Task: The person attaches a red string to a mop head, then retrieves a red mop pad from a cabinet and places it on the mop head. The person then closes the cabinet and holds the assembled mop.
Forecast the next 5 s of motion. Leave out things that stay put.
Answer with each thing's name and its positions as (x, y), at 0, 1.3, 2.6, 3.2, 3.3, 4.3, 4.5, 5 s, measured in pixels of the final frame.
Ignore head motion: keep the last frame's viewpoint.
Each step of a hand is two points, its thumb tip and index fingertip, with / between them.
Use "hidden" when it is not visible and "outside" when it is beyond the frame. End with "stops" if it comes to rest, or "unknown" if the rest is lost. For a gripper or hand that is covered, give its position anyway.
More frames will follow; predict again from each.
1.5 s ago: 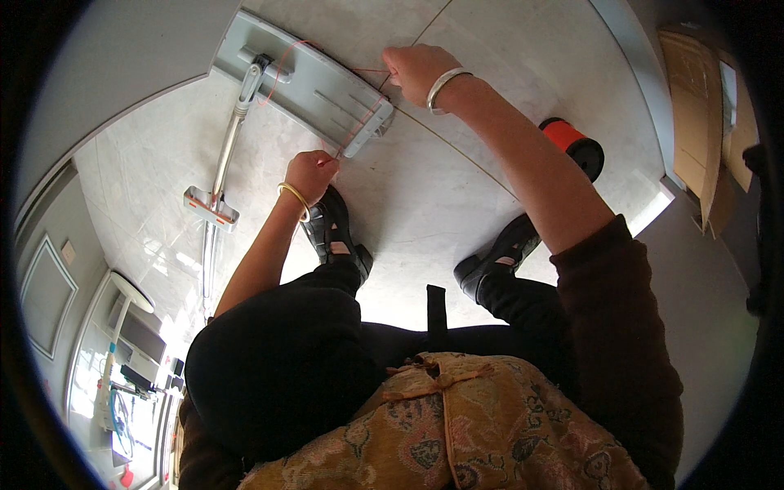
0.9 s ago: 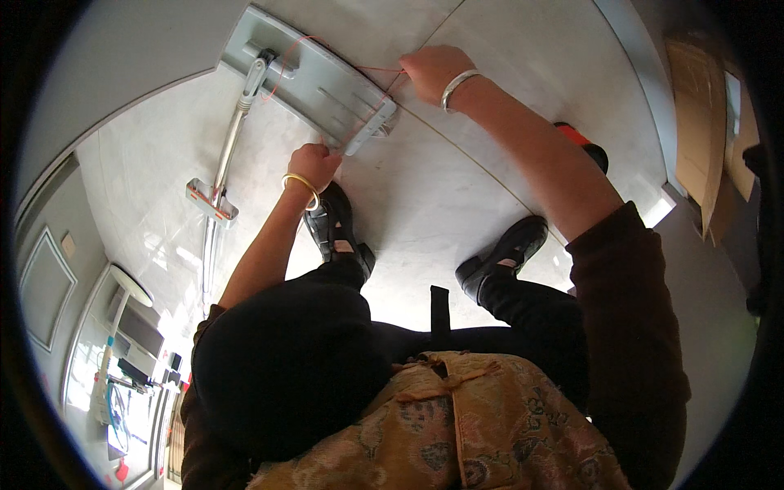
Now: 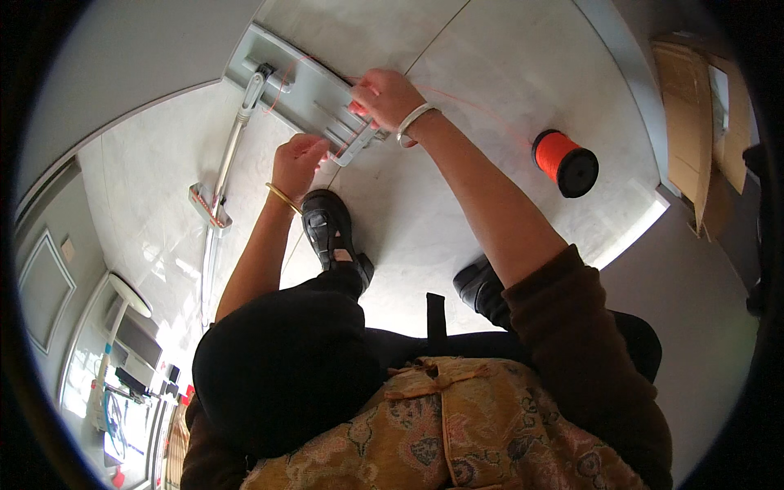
left hand: (324, 141)/(327, 144) (344, 128)/(343, 125) (345, 130)/(347, 125) (343, 132)/(344, 130) (344, 134)/(345, 131) (339, 135)/(332, 127) (345, 138)/(340, 129) (350, 150)/(346, 145)
right hand: (352, 91)/(358, 97) (348, 127)/(356, 119) (352, 110)/(341, 103) (357, 126)/(347, 126) (357, 128)/(346, 128) (352, 124)/(353, 125) (352, 127)/(351, 127) (352, 132)/(351, 128)

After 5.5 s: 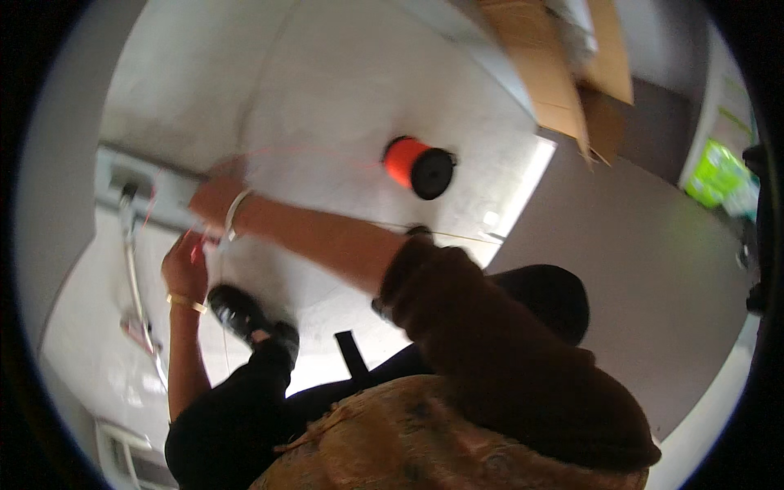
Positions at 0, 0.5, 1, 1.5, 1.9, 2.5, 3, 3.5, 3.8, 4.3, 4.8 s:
thin red string: (206, 239) (216, 241) (228, 253) (205, 267) (193, 259) (238, 224) (203, 261) (223, 236) (236, 229) stops
left hand: (196, 244)/(202, 239) (211, 252)/(214, 249) (229, 255)/(235, 254) (238, 263)/(239, 263) (240, 265)/(240, 261) (244, 266)/(241, 260) (234, 256)/(234, 252) (228, 251)/(233, 246) stops
right hand: (211, 232)/(210, 216) (219, 242)/(224, 225) (223, 247)/(229, 234) (214, 280)/(219, 287) (210, 283)/(208, 293) (219, 296)/(224, 310) (195, 282)/(194, 297) (194, 156)/(173, 165) (220, 142)/(224, 124) (245, 223)/(244, 220) (250, 211)/(248, 209)

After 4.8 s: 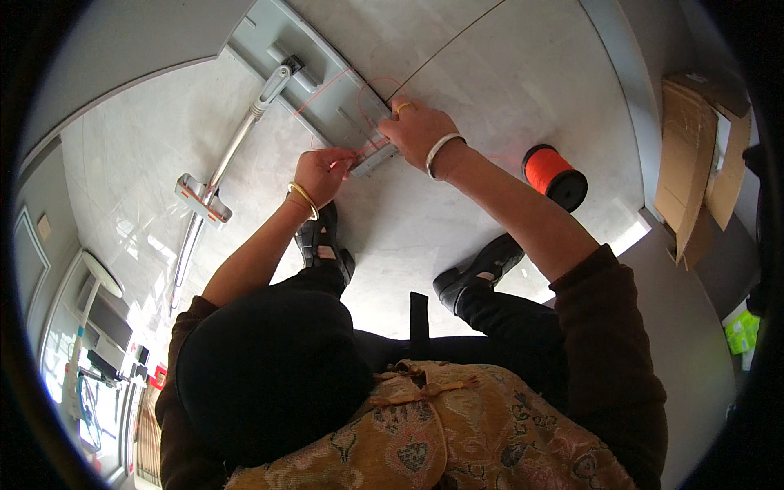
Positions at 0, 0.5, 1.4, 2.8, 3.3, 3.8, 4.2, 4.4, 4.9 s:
thin red string: (370, 145) (373, 144) (357, 146) (367, 140) (365, 140) (361, 133) (338, 117) (330, 106) (332, 116)
left hand: (347, 160)/(352, 157) (347, 159)/(353, 156) (340, 161)/(346, 153) (355, 128)/(359, 139) (372, 138)/(370, 148) (373, 148)/(370, 148) (366, 145)/(364, 147) stops
right hand: (397, 134)/(395, 131) (397, 128)/(394, 121) (359, 107)/(372, 125) (366, 94)/(372, 112) (357, 111)/(365, 121) (364, 129)/(380, 136) (322, 98)/(337, 85) (400, 111)/(395, 110) (372, 140)/(371, 139)

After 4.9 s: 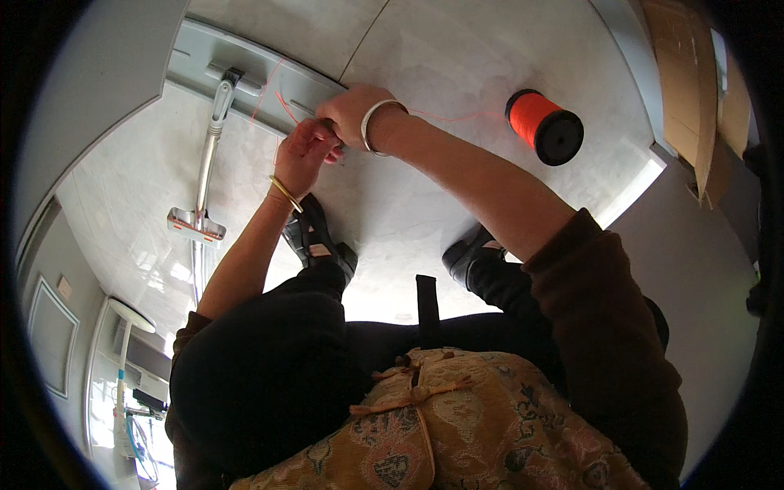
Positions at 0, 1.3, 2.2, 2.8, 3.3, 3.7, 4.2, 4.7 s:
thin red string: (292, 114) (326, 130) (318, 123) (315, 120) (321, 125) (312, 120) (319, 132) (320, 141)
left hand: (333, 137)/(331, 138) (325, 133)/(323, 133) (317, 123)/(318, 119) (321, 126)/(318, 127) (320, 130)/(319, 130) (318, 129)/(316, 132) (315, 135)/(314, 133) (317, 139)/(314, 138)

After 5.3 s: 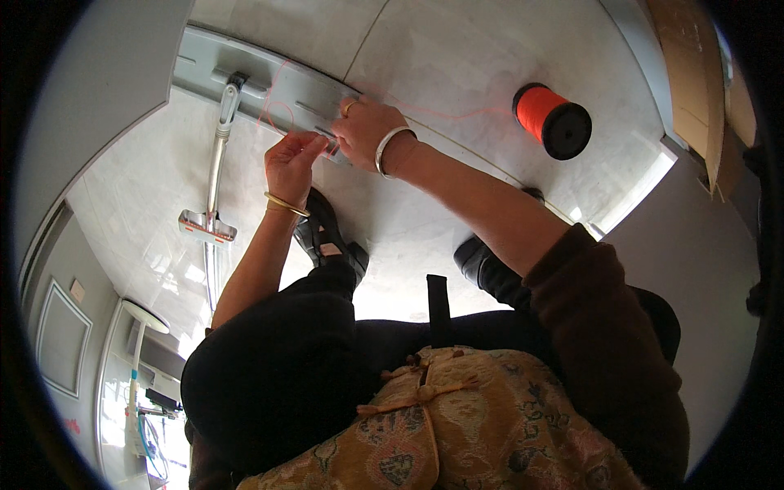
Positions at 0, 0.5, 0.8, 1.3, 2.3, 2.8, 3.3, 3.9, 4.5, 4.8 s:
thin red string: (328, 142) (328, 137) (319, 131) (318, 130) (321, 148) (323, 152) (325, 140) (313, 125) (328, 141) (328, 141)
black-handled scissors: hidden hidden hidden hidden hidden hidden hidden (589, 162) (568, 147) (572, 144)
left hand: (319, 140)/(321, 137) (315, 132)/(320, 132) (305, 127)/(321, 132) (314, 137)/(321, 152) (304, 143)/(295, 162) (300, 145)/(296, 160) (275, 131)/(292, 130) (315, 166)/(313, 185) (300, 141)/(293, 139) (313, 145)/(317, 129)
right hand: (345, 136)/(349, 135) (345, 135)/(337, 130) (339, 139)/(340, 138) (339, 146)/(338, 145) (340, 146)/(336, 148) (341, 142)/(336, 138) (343, 137)/(341, 130) (439, 35)/(435, 27) (569, 147)/(574, 115) (569, 149)/(574, 126)

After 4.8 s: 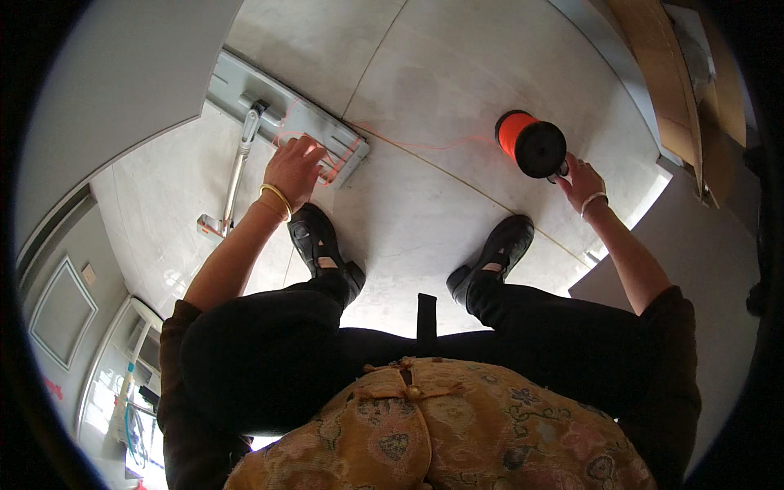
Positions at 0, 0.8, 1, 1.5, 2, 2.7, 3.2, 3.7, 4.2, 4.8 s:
thin red string: (328, 164) (328, 164) (328, 164) (328, 164) (328, 164) (327, 165) (318, 167) (305, 169) (308, 168) (300, 172)
black-handled scissors: (560, 170) (578, 162) (600, 157) (546, 168) (392, 162) (367, 160) (365, 161) (359, 156) (364, 161) (362, 164)
left hand: (318, 168)/(321, 154) (311, 161)/(309, 157) (295, 179)/(296, 175) (281, 191)/(277, 184) (320, 164)/(324, 154) (320, 162)/(320, 151) (302, 147)/(302, 143) (288, 156)/(274, 154) (285, 144)/(281, 140) (285, 175)/(284, 180)
right hand: (560, 178)/(565, 154) (582, 177)/(581, 156) (597, 171)/(598, 151) (552, 182)/(539, 131) (421, 176)/(407, 150) (388, 166)/(383, 153) (387, 170)/(381, 152) (378, 166)/(369, 147) (384, 174)/(379, 154) (387, 173)/(387, 159)

